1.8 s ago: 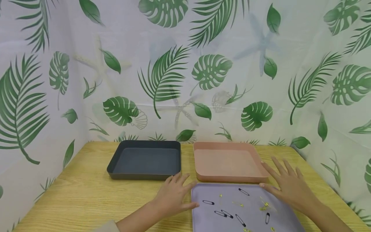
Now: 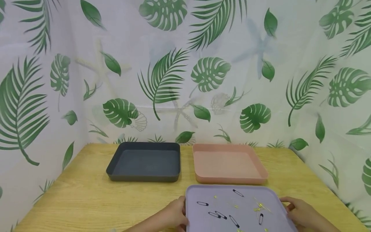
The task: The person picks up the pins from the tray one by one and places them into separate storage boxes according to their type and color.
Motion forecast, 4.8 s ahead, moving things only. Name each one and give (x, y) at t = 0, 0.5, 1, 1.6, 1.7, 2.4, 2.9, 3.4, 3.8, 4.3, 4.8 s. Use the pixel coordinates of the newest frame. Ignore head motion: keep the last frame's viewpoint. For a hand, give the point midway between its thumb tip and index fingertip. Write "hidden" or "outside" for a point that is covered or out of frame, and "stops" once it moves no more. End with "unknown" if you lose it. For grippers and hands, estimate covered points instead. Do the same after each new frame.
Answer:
lavender plastic tray: (237, 215) (228, 215) (222, 215) (213, 213) (212, 213) (204, 213) (199, 213) (196, 212) (193, 212) (191, 212) (188, 212)
left hand: (194, 205) (186, 203) (181, 202) (172, 201) (170, 201) (163, 202) (158, 201) (155, 200) (153, 200) (151, 200) (149, 201)
right hand: (281, 200) (273, 199) (268, 199) (259, 198) (258, 198) (251, 198) (247, 198) (244, 197) (242, 197) (239, 196) (237, 196)

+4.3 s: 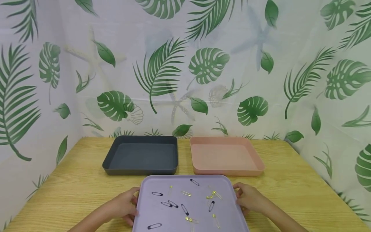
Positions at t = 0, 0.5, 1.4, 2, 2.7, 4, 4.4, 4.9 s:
gold safety pin: (187, 193) (187, 193) (187, 193) (187, 193) (187, 193) (187, 193) (187, 193) (175, 192)
left hand: (149, 194) (147, 195) (147, 193) (144, 172) (115, 152) (119, 157) stops
right hand: (236, 189) (235, 189) (234, 189) (234, 189) (226, 175) (188, 176) (190, 184) (189, 186)

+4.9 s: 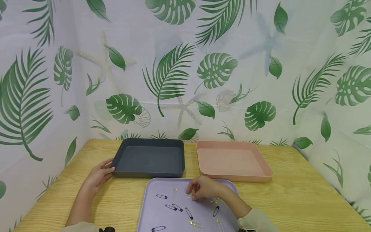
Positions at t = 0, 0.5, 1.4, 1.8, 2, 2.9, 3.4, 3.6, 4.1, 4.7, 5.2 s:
gold safety pin: (191, 197) (191, 196) (191, 192) (190, 188) (189, 183) (178, 167) (173, 162) (172, 162) (166, 162) (163, 163) (163, 164)
right hand: (196, 190) (197, 189) (199, 185) (198, 180) (198, 177) (187, 162) (182, 158) (181, 158) (175, 158) stops

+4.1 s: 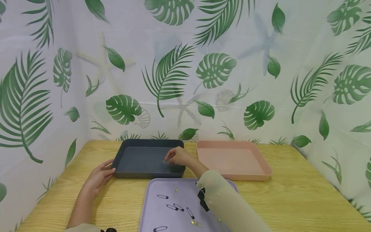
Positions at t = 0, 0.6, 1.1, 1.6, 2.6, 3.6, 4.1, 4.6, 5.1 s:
right hand: (175, 158) (172, 159) (172, 159) (173, 158) (181, 174) (180, 182) (183, 182) (182, 184) (185, 186)

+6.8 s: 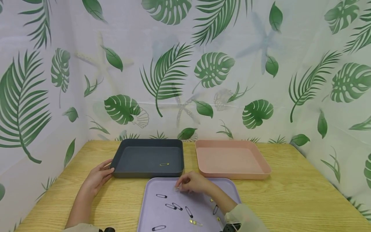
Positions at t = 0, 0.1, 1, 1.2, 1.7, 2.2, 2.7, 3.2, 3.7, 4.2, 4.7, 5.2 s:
gold safety pin: (177, 189) (177, 188) (174, 171) (172, 167) (165, 159) (163, 158) (161, 160) (154, 163) (154, 167) stops
right hand: (185, 182) (185, 181) (182, 166) (181, 162) (175, 155) (172, 154) (170, 155) (164, 159) (163, 161) (166, 157) (174, 162) (193, 175)

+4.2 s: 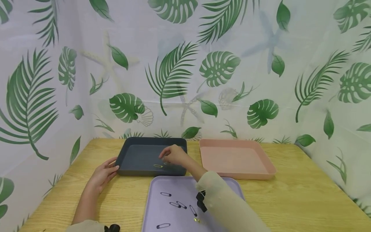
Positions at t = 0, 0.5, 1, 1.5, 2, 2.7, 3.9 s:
right hand: (170, 156) (178, 161) (197, 174) (217, 194) (228, 210) stops

